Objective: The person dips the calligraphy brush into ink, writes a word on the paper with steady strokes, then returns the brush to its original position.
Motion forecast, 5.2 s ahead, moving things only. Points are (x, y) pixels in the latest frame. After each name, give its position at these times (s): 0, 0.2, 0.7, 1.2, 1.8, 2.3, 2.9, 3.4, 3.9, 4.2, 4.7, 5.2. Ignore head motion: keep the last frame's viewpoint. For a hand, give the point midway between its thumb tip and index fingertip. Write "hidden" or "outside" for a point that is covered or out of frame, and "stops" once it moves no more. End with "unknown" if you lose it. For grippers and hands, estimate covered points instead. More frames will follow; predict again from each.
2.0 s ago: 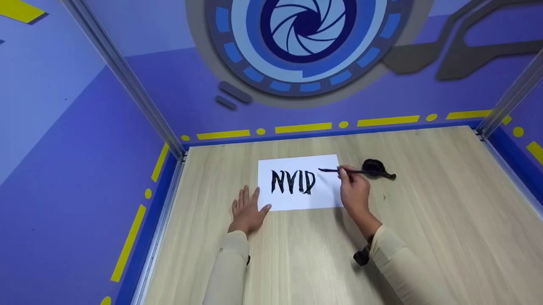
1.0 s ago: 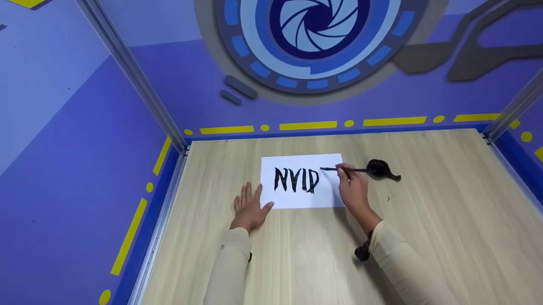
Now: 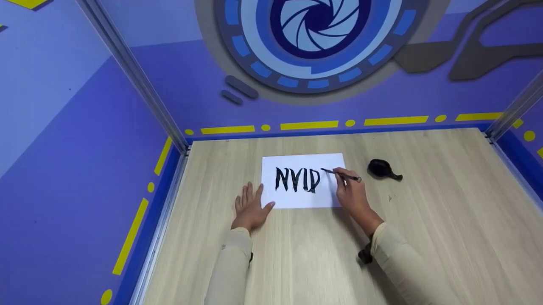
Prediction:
dark calligraphy brush: (341, 174) (341, 175) (342, 172) (344, 168) (366, 164) (364, 165) (361, 166) (360, 167) (358, 167) (357, 167) (364, 166) (367, 167)
right hand: (337, 176) (336, 176) (336, 176) (337, 176) (358, 166) (355, 167) (353, 167) (350, 168) (351, 170) (349, 172) (356, 170) (358, 168)

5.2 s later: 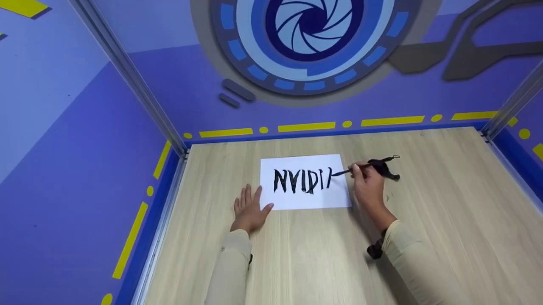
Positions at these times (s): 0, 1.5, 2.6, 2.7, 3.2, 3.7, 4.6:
dark calligraphy brush: (364, 167) (357, 164) (365, 165) (364, 165) (364, 171) (358, 175) (356, 182)
right hand: (355, 168) (351, 170) (357, 169) (357, 169) (355, 173) (351, 177) (349, 182)

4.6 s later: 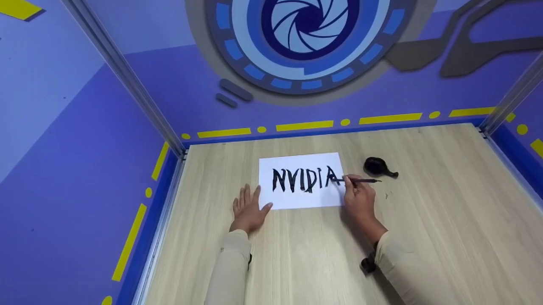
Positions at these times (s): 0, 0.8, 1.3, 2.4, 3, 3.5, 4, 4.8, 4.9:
dark calligraphy brush: (355, 180) (400, 170) (408, 162) (404, 162) (400, 163) (397, 163) (395, 164) (390, 165) (390, 165)
right hand: (348, 180) (393, 173) (404, 164) (401, 160) (397, 161) (395, 161) (394, 165) stops

